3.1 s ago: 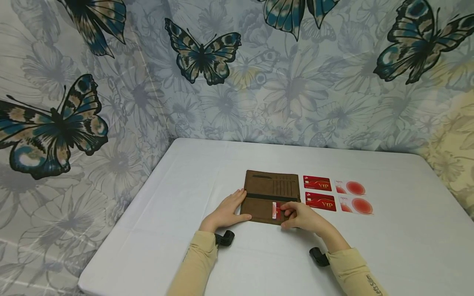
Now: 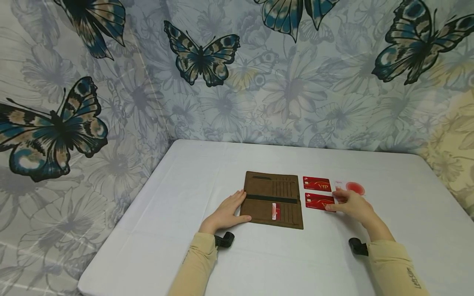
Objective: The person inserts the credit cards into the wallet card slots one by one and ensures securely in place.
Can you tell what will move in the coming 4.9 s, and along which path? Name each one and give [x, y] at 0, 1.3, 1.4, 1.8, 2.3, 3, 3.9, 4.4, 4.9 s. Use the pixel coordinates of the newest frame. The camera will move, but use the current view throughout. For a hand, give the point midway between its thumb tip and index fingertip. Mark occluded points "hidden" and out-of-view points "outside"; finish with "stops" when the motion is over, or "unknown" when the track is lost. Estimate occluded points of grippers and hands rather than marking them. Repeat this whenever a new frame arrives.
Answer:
red VIP card: [320, 202] [321, 201] [320, 201] [323, 200] [323, 200] [317, 199] [297, 204] [297, 206] [294, 213]
right hand: [336, 201] [338, 204] [338, 203] [342, 200] [342, 198] [336, 195] [315, 202] [314, 204] [313, 209]

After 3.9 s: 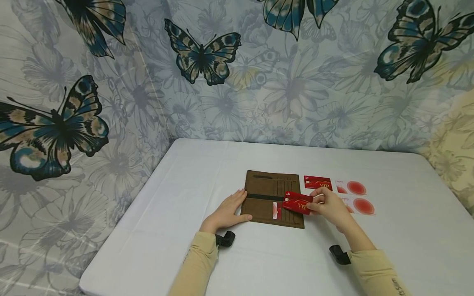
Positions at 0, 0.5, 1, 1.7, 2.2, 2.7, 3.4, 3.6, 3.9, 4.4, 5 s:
red VIP card: [298, 203] [298, 205] [295, 212] [294, 212] [293, 212] [292, 213] [292, 212] [292, 212] [291, 212] [289, 211] [287, 212]
right hand: [316, 201] [315, 203] [314, 208] [309, 208] [311, 210] [311, 216] [311, 220] [310, 220] [308, 219] [304, 219] [298, 221]

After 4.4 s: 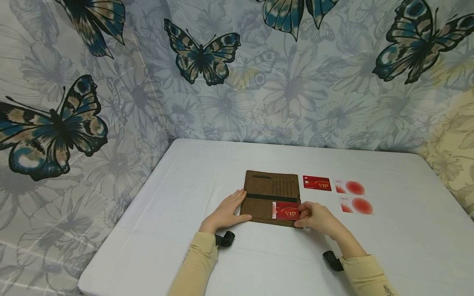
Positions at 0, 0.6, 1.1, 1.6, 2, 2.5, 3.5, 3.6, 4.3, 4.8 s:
right hand: [303, 219] [297, 221] [295, 221] stops

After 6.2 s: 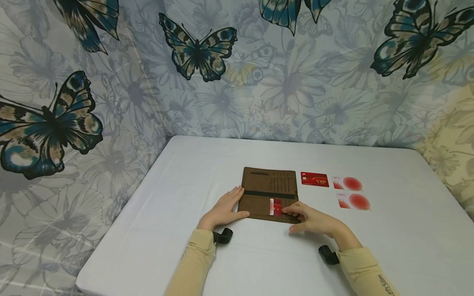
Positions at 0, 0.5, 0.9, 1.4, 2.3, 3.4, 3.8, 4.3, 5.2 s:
right hand: [292, 221] [292, 222] [302, 217] [336, 207] [374, 196] [372, 203] [371, 202] [373, 202] [378, 198]

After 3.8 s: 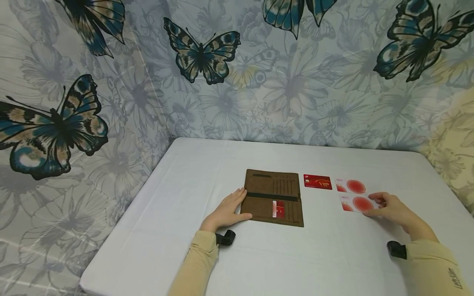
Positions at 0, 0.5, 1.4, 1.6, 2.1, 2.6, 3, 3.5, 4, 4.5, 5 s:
white card with red circle: [357, 203] [358, 203] [361, 204] [360, 204] [354, 202] [334, 199] [319, 200] [306, 201] [301, 201] stops
right hand: [375, 205] [377, 205] [382, 201] [381, 201] [374, 199] [355, 195] [339, 196] [325, 198] [320, 199] stops

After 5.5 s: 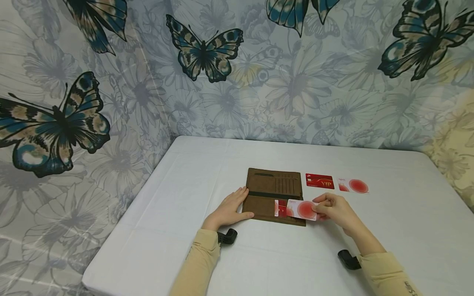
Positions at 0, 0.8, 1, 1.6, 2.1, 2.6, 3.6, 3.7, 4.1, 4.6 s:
white card with red circle: [302, 210] [302, 210] [302, 210] [302, 214] [299, 212] [296, 211] stops
right hand: [320, 205] [318, 207] [318, 207] [318, 212] [312, 209] [307, 206] [305, 206] stops

